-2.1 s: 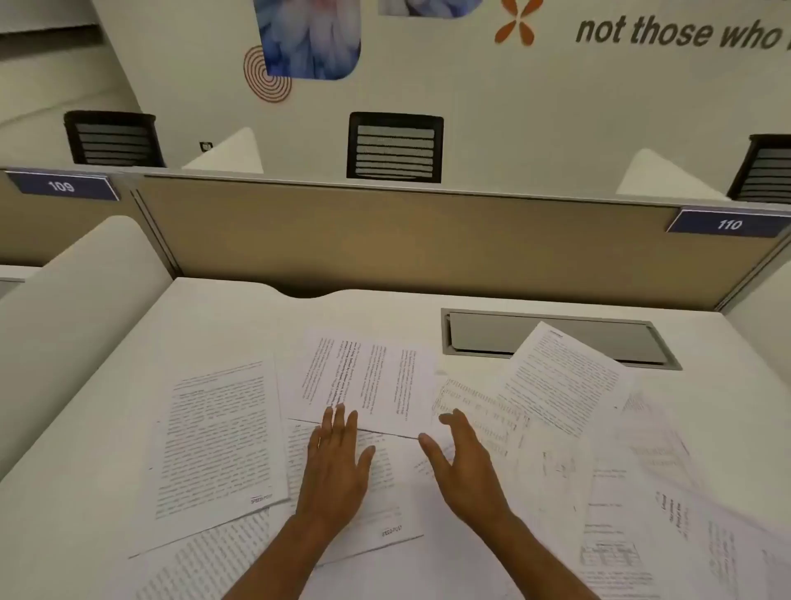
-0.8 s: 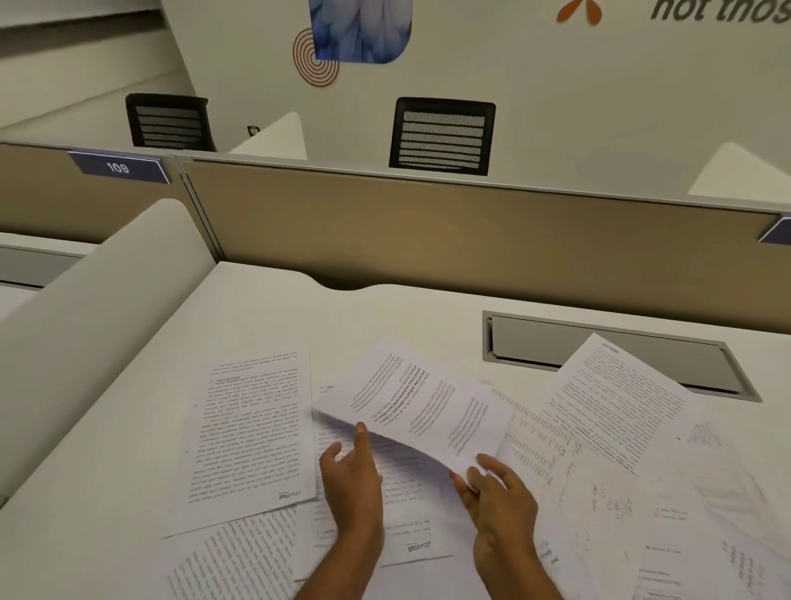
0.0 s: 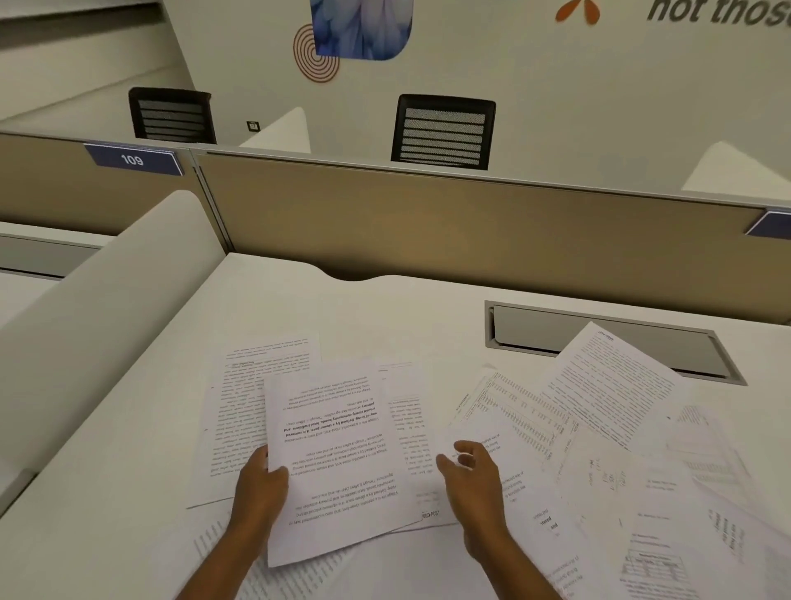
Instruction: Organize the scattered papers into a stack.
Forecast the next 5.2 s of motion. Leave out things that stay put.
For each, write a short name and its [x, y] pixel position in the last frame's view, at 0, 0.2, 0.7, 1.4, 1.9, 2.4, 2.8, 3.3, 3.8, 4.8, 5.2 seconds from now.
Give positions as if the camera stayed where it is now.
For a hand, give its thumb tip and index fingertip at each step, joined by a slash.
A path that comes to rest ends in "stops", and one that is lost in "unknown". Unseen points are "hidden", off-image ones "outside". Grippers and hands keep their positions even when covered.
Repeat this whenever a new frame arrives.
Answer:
printed sheet with bold paragraph: [339, 458] [339, 460] [331, 452] [361, 459] [247, 420] [243, 421] [239, 417] [243, 419] [230, 468] [227, 492] [230, 498]
dense text sheet with logo: [245, 414] [245, 414] [245, 414] [245, 414] [245, 414] [245, 414] [307, 370] [319, 384] hidden hidden hidden
stack of white papers: hidden hidden [355, 452] [362, 462] [244, 422] [239, 421] [236, 417] [245, 423] [229, 478] [223, 505] [227, 507]
left hand: [280, 470]/[277, 445] [278, 471]/[278, 442] [273, 476]/[277, 450] [308, 476]/[317, 461] [195, 443]/[202, 423] [191, 441]/[198, 424] [189, 440]/[195, 424] [181, 447]/[192, 427] [178, 503]/[189, 473] [169, 528]/[182, 497] [174, 528]/[189, 497]
right hand: [441, 454]/[454, 443] [428, 449]/[450, 438] [463, 462]/[450, 455] [438, 489]/[423, 481] [351, 424]/[351, 418] [309, 395]/[328, 386] [284, 395]/[295, 393] [313, 420]/[309, 405] [330, 465]/[325, 461] [337, 514]/[352, 510] [324, 507]/[368, 446]

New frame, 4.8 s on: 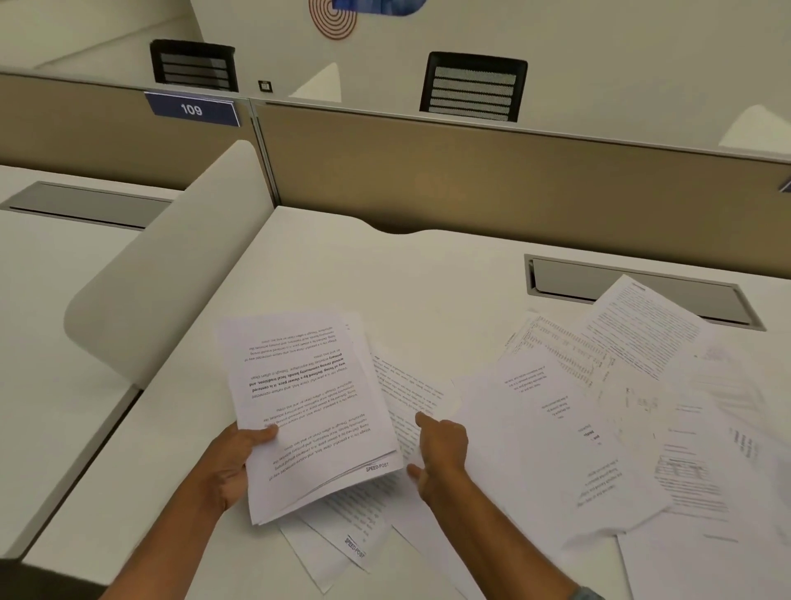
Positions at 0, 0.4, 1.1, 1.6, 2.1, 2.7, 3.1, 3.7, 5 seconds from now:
printed sheet with bold paragraph: [309, 408] [312, 412] [307, 407] [297, 426] [359, 484] hidden hidden hidden hidden
dense text sheet with punch holes: [393, 439] [393, 439] [352, 410] [528, 411] hidden [336, 583] [306, 514] [316, 541] outside
blank white sheet: [494, 489] [494, 489] [494, 489] [494, 489] [494, 489] [494, 489] [494, 489] [496, 496] [413, 391]
stack of white papers: [313, 414] [315, 417] [309, 413] [302, 429] [364, 488] [356, 463] [322, 469] [322, 478] [353, 503]
left hand: [273, 428]/[276, 408] [276, 429]/[281, 409] [272, 430]/[276, 408] [276, 461]/[280, 432] [336, 525]/[329, 494] [328, 463]/[326, 451] [278, 477]/[277, 460] [279, 483]/[282, 463] [309, 522]/[315, 487]
right hand: [416, 420]/[425, 420] [398, 419]/[432, 372] [420, 390]/[425, 388] [533, 396]/[534, 387] [535, 490]/[541, 471] [389, 516]/[395, 492] [490, 510]/[506, 502] [539, 548]/[575, 550] [416, 508]/[413, 492]

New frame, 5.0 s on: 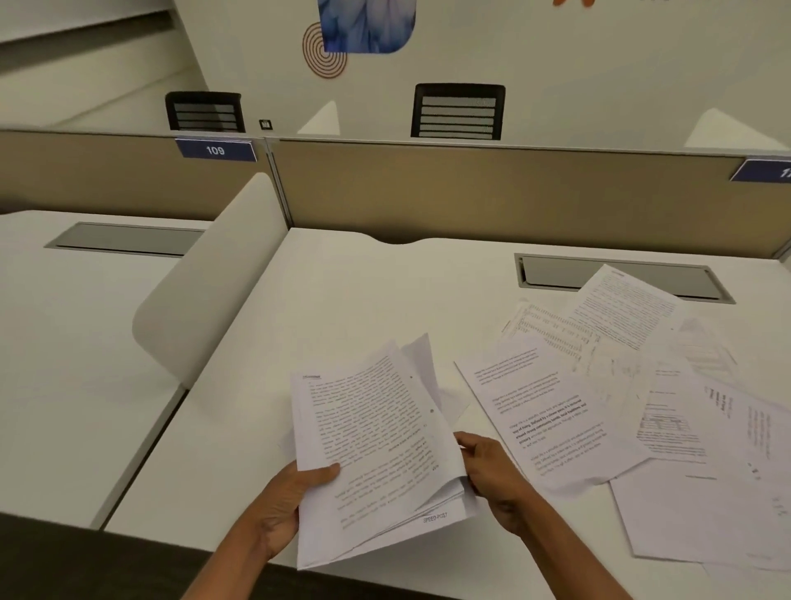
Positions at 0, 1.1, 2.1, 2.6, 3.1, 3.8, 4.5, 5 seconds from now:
dense text sheet with punch holes: [374, 448] [321, 441] [430, 399] [534, 408] [469, 378] [475, 375] [513, 388] [486, 380]
blank white sheet: [451, 402] [384, 386] [524, 356] hidden hidden hidden hidden hidden
printed sheet with bold paragraph: [544, 414] [544, 414] [544, 414] [544, 414] [544, 414] [582, 378] hidden hidden
stack of white papers: [379, 458] [324, 449] [436, 405] [536, 410] [471, 382] [478, 380] [524, 390] [489, 385]
left hand: [345, 474]/[346, 451] [286, 465]/[287, 448] [394, 413]/[399, 392] [500, 414]/[493, 398] [445, 383]/[437, 368] [451, 384]/[449, 368] [490, 393]/[481, 379] [468, 385]/[456, 371]
right hand: [433, 456]/[429, 445] [414, 427]/[419, 430] [498, 384]/[492, 385] [568, 378]/[552, 372] [581, 384]/[602, 376] [609, 374]/[603, 372] [571, 372]/[563, 371] [605, 359]/[621, 339]

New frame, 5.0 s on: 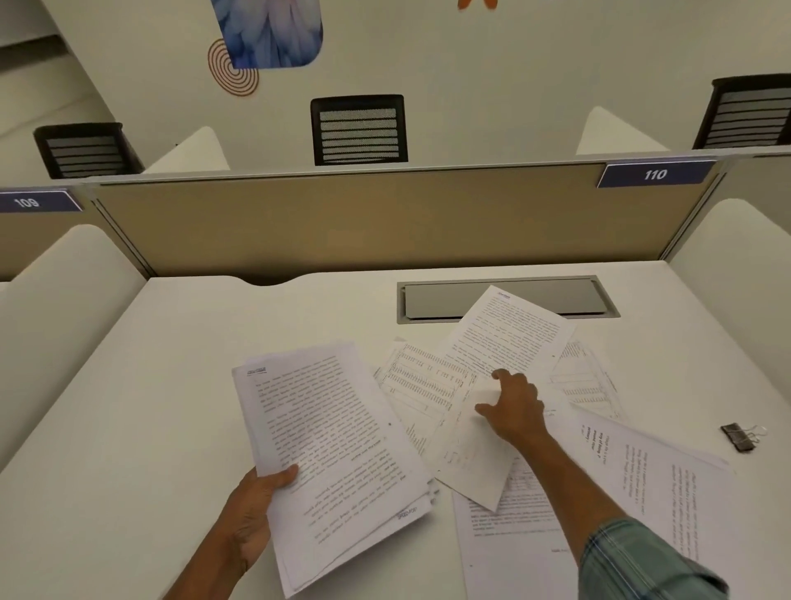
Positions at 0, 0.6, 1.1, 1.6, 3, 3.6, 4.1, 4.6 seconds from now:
dense text sheet with punch holes: [331, 458] [317, 453] [344, 455] [366, 448] [410, 446] [404, 478] [437, 491] [441, 487]
off-white sheet with table: [451, 418] [452, 414] [454, 391] [446, 385] hidden hidden hidden hidden
printed letter with small table: [513, 507] [513, 507] [513, 507] [513, 507] [513, 507] [539, 492] [554, 468] [546, 474]
stack of white papers: [334, 464] [323, 459] [350, 462] [375, 454] [412, 449] [408, 481] [440, 491] [457, 489]
left hand: [300, 473]/[298, 449] [295, 482]/[292, 457] [324, 490]/[325, 466] [332, 476]/[332, 451] [387, 457]/[382, 435] [378, 487]/[380, 469] [411, 518]/[408, 488] [414, 497]/[415, 474]
right hand: [474, 407]/[494, 379] [486, 418]/[509, 386] [512, 427]/[506, 416] [484, 453]/[478, 442] [568, 450]/[599, 429] [572, 489]/[585, 459] [572, 465]/[569, 445] [529, 461]/[525, 442]

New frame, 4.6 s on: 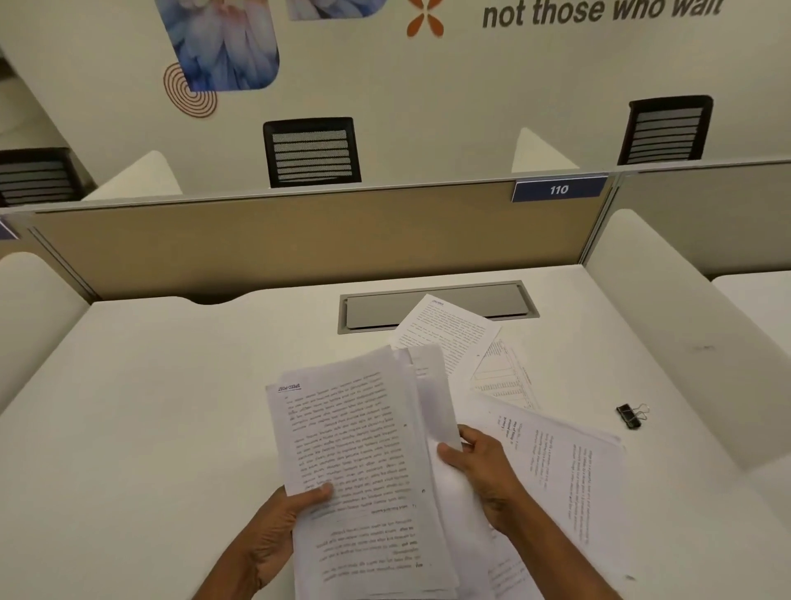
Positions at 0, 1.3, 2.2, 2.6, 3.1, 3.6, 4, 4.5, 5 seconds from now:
dense text sheet with punch holes: [361, 480] [339, 484] [321, 516] [286, 537] hidden hidden hidden hidden hidden
printed sheet with bold paragraph: [501, 557] [489, 511] [495, 455] [368, 488] [335, 500] [360, 477] [372, 474] [373, 476] [353, 485]
printed sheets with bold paragraph: [556, 476] [556, 476] [556, 476] [556, 476] [556, 476] [531, 483] [536, 481] [536, 481] [530, 424]
stack of white papers: [373, 480] [342, 487] [326, 519] [339, 516] [337, 508] [359, 487] [370, 483] [370, 484] [353, 490]
left hand: [333, 490]/[339, 471] [309, 486]/[312, 464] [291, 520]/[293, 501] [291, 500]/[300, 490] [299, 506]/[300, 487] [320, 485]/[323, 465] [333, 487]/[334, 468] [332, 485]/[332, 468] [313, 498]/[313, 479]
right hand: [434, 449]/[434, 432] [503, 507]/[536, 459] [534, 447]/[534, 439] [412, 457]/[412, 455] [445, 445]/[449, 436] [537, 450]/[551, 409] [542, 452]/[557, 422] [557, 440]/[566, 435] [577, 394]/[575, 394]

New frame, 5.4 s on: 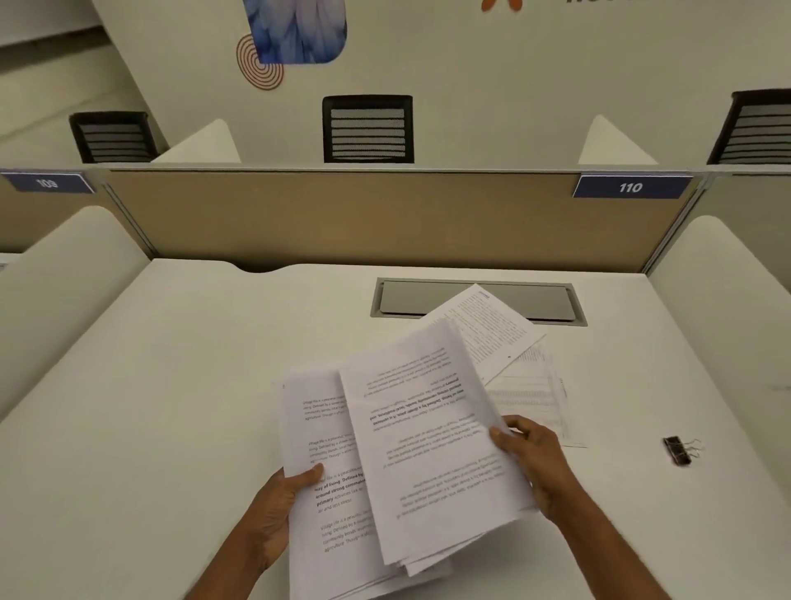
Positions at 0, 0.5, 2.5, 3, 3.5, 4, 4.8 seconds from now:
printed sheets with bold paragraph: [435, 443] [362, 449] [360, 394] [360, 400] [341, 429] hidden hidden
dense text sheet with punch holes: [488, 329] [488, 329] [463, 339] [495, 296] [390, 369] [370, 388] [375, 397]
stack of white papers: [358, 485] [357, 471] [358, 398] [361, 411] [353, 426] [364, 418] [366, 416]
left hand: [327, 474]/[331, 459] [298, 441]/[316, 445] [327, 412]/[318, 402] [328, 413]/[326, 405] [327, 419]/[330, 417] [347, 426]/[339, 417] [341, 435]/[335, 427]
right hand: [489, 434]/[490, 433] [421, 449]/[418, 446] [503, 335]/[521, 324] [553, 327]/[554, 322] [413, 439]/[415, 427] [375, 467]/[378, 451] [502, 380]/[519, 345]

